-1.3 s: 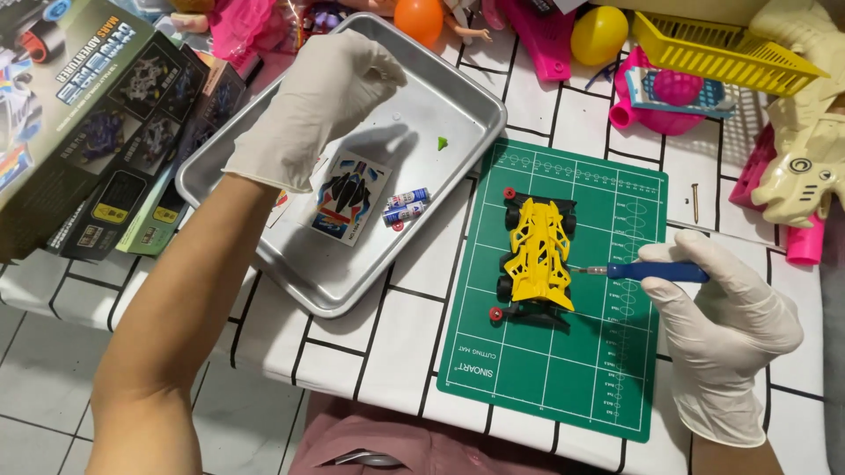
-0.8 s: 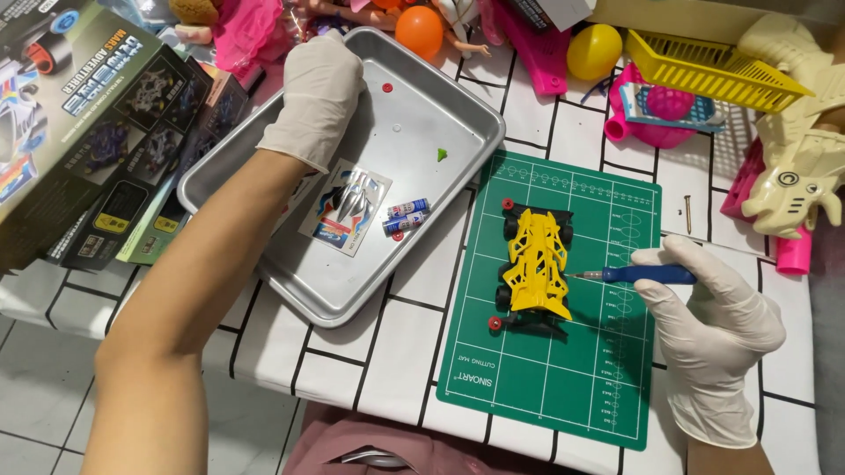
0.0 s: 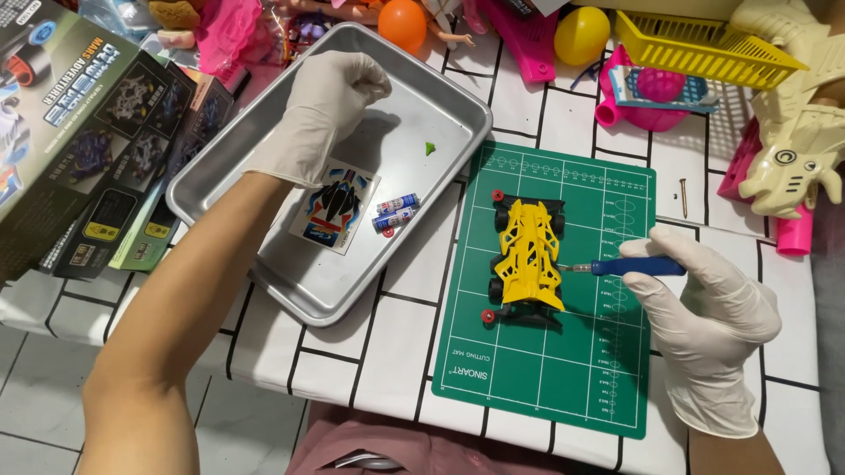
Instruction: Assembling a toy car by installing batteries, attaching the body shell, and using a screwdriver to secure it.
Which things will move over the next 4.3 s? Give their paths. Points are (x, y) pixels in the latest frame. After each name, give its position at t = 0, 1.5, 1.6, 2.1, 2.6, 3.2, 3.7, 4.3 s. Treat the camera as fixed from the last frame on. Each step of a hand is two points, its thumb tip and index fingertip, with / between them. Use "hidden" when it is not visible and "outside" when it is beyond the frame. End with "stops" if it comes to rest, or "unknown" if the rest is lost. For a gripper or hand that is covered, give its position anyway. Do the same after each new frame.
blue-handled screwdriver: (627, 267) (603, 290) (597, 290) (603, 286) (627, 258) (535, 172) (518, 170) (515, 170)
tiny metal screw: hidden (526, 266) (525, 266) (528, 266) (547, 246) (494, 191) (486, 194) (484, 195)
left hand: (385, 92)/(390, 91) (520, 265)/(527, 256) (521, 265)/(528, 257) (522, 265)/(530, 255) (500, 246)/(506, 210) (490, 249)/(489, 195) (489, 233)/(474, 173) (492, 228)/(477, 170)
right hand: (625, 267)/(659, 232) (611, 296)/(624, 274) (604, 300)/(620, 273) (608, 304)/(647, 272) (635, 270)/(683, 229) (543, 173)/(548, 133) (524, 175)/(521, 132) (521, 174)/(518, 131)

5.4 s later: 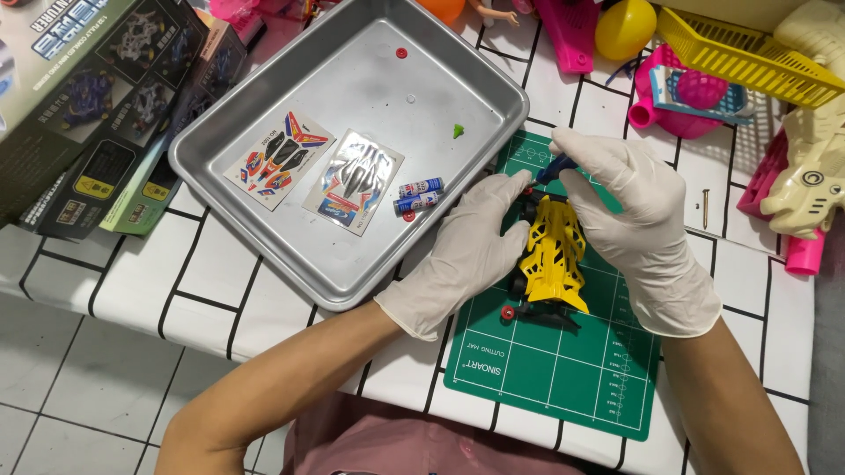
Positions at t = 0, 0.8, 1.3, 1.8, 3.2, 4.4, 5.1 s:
blue-handled screwdriver: (554, 168) (547, 179) (547, 179) (547, 179) (546, 180) (739, 230) (748, 232)
left hand: (524, 224)/(526, 174) (522, 225)/(528, 175) (521, 226)/(528, 177) (521, 226)/(528, 178) (520, 226)/(529, 178) (414, 30)/(408, 32) (403, 50)/(406, 47)
right hand: (572, 162)/(560, 138) (562, 171)/(557, 158) (567, 177)/(559, 156) (562, 181)/(556, 150) (560, 189)/(547, 153) (749, 228)/(790, 204) (756, 232)/(798, 204)

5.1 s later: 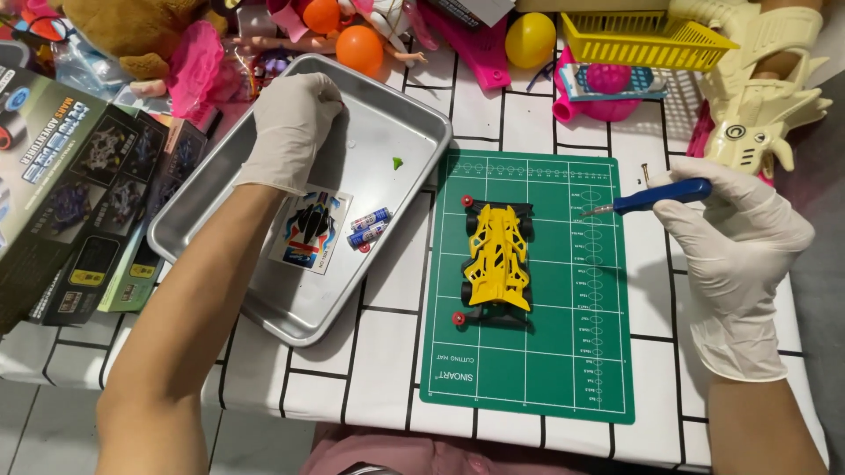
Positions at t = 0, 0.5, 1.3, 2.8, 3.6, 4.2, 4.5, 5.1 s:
blue-handled screwdriver: (650, 198) (657, 195) (660, 197) (655, 190) (662, 190) (663, 186) (653, 187) (661, 198)
left hand: (336, 105)/(338, 102) (529, 177)/(537, 171) (532, 199)/(542, 209) (343, 221)/(346, 207) (363, 256)/(371, 234) (334, 246)/(341, 251) (364, 223)/(376, 213) (549, 325)/(569, 338)
right hand: (656, 196)/(683, 163) (663, 194)/(691, 162) (665, 196)/(691, 164) (662, 186)/(682, 156) (672, 186)/(691, 162) (670, 184)/(691, 156) (658, 184)/(684, 156) (667, 197)/(695, 169)

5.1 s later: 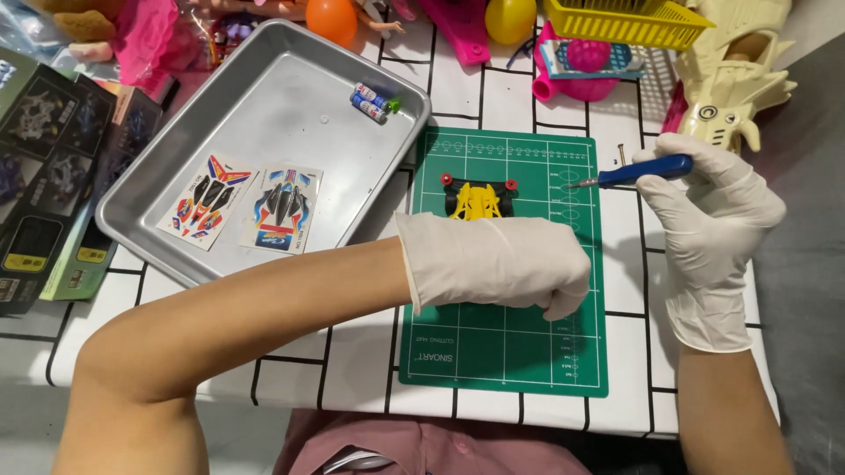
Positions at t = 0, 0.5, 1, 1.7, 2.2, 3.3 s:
left hand: (524, 303)/(544, 316) (518, 289)/(507, 284) (496, 277)/(509, 262) (504, 279)/(507, 282) (496, 261)/(497, 274) (497, 272)/(496, 279)
right hand: (640, 170)/(667, 141) (637, 161)/(664, 133) (644, 157)/(675, 126) stops

